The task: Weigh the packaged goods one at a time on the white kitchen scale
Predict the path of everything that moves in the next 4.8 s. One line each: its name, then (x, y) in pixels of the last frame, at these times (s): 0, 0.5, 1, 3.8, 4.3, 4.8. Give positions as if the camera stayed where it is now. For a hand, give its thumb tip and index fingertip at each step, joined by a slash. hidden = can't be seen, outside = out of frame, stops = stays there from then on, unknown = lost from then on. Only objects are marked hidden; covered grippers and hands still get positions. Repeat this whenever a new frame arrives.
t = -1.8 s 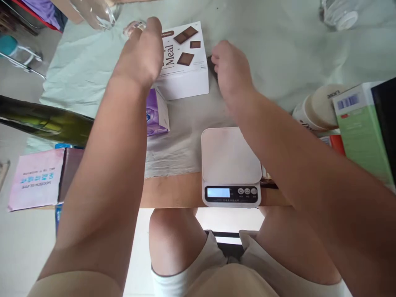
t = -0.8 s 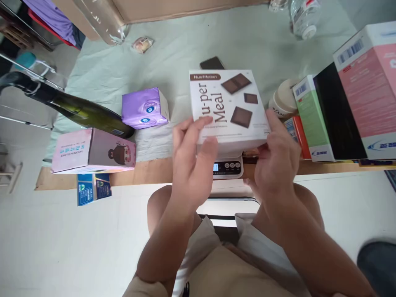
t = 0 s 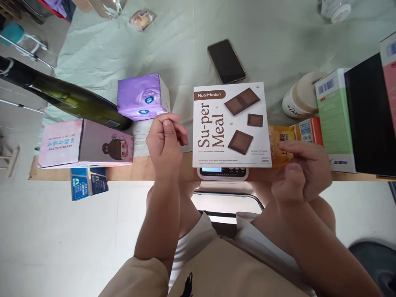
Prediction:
white Su-per Meal box: (231, 125) (231, 125) (231, 125) outside (309, 24) (300, 50)
left hand: (175, 113)/(180, 123) (177, 115)/(178, 129) (186, 114)/(178, 118) unknown
right hand: (285, 163)/(280, 144) (279, 157)/(271, 145) (281, 155)/(273, 144) outside outside/(307, 0) outside

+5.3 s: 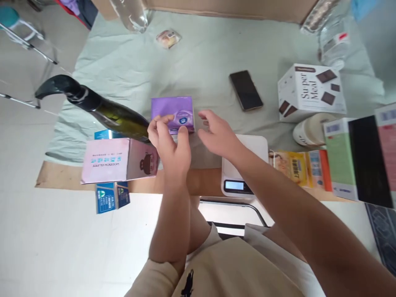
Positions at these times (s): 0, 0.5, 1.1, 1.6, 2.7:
purple tissue pack: (173, 114) (173, 114) (211, 102) (257, 148) (257, 148)
left hand: (181, 125)/(175, 119) (179, 121)/(154, 110) (176, 122)/(185, 112) (211, 133)/(222, 147) (218, 129)/(219, 137)
right hand: (197, 130)/(193, 115) (182, 119)/(187, 111) (232, 117)/(221, 114) unknown

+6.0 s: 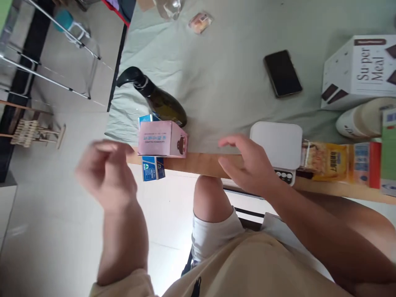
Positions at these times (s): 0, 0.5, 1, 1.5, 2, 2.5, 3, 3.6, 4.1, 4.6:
dark green pump bottle: (160, 101) (161, 98) (275, 77) (331, 118) (333, 117) (333, 117) (321, 115) (350, 104) outside (380, 86)
left hand: (127, 150)/(132, 150) (156, 116)/(155, 102) (264, 116)/(285, 87) (329, 150)/(325, 128) (275, 133)/(280, 114) (298, 152)/(287, 122) (316, 163)/(301, 115) (370, 138)/(321, 108) (385, 123)/(377, 76) (378, 119)/(367, 76)
right hand: (219, 156)/(216, 146) (171, 119)/(162, 99) (268, 122)/(286, 47) (308, 146)/(318, 113) (357, 153)/(367, 116) (327, 154)/(347, 124) (302, 151)/(318, 125) (328, 158)/(350, 134) (370, 152)/outside (389, 150)/outside

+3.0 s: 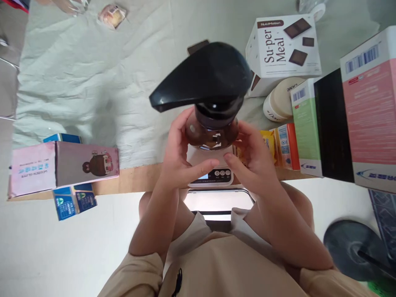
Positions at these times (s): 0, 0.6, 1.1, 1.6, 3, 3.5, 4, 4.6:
dark green pump bottle: (213, 116) (226, 101) (280, 62) (275, 74) (285, 75) stops
pink glass cup box: (62, 167) (62, 167) (62, 167) (62, 167) (56, 169) (215, 135) (218, 127) (218, 127)
left hand: (222, 171)/(199, 117) (264, 134)/(219, 105) (287, 111)/(272, 63) (284, 107)/(270, 63) outside/(32, 193) (169, 201)/(191, 145) (162, 175)/(169, 160) (167, 177)/(176, 158)
right hand: (221, 155)/(226, 124) (243, 159)/(252, 130) (274, 147)/(298, 122) (284, 143)/(299, 125) (97, 215)/(69, 166) (226, 183)/(221, 141) unknown

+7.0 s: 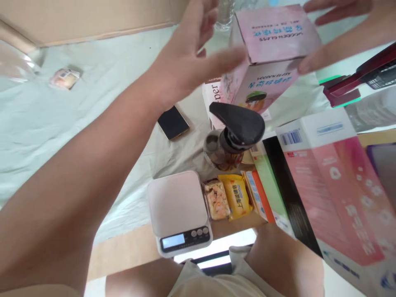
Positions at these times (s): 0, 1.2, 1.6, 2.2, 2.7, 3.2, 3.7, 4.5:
blue toothpaste box: hidden (9, 288) (78, 257) (181, 210) (181, 210) (181, 210) (181, 210) (180, 215)
left hand: (225, 38)/(219, 0) outside unknown

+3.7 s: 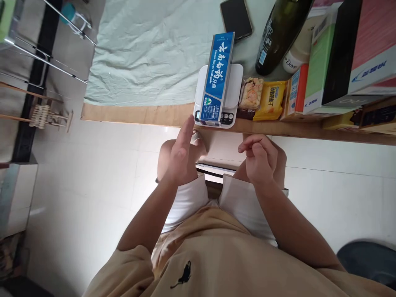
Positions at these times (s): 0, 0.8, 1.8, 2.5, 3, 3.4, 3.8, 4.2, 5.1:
clear-wrapped pastry snack: (251, 94) (251, 94) (251, 94) (251, 94) (251, 94) (251, 94) (251, 94) (251, 94) (222, 74)
left hand: (183, 148)/(190, 121) (188, 128)/(195, 94) (389, 267)/(362, 211) unknown
right hand: (250, 141)/(241, 147) (207, 120)/(218, 99) unknown

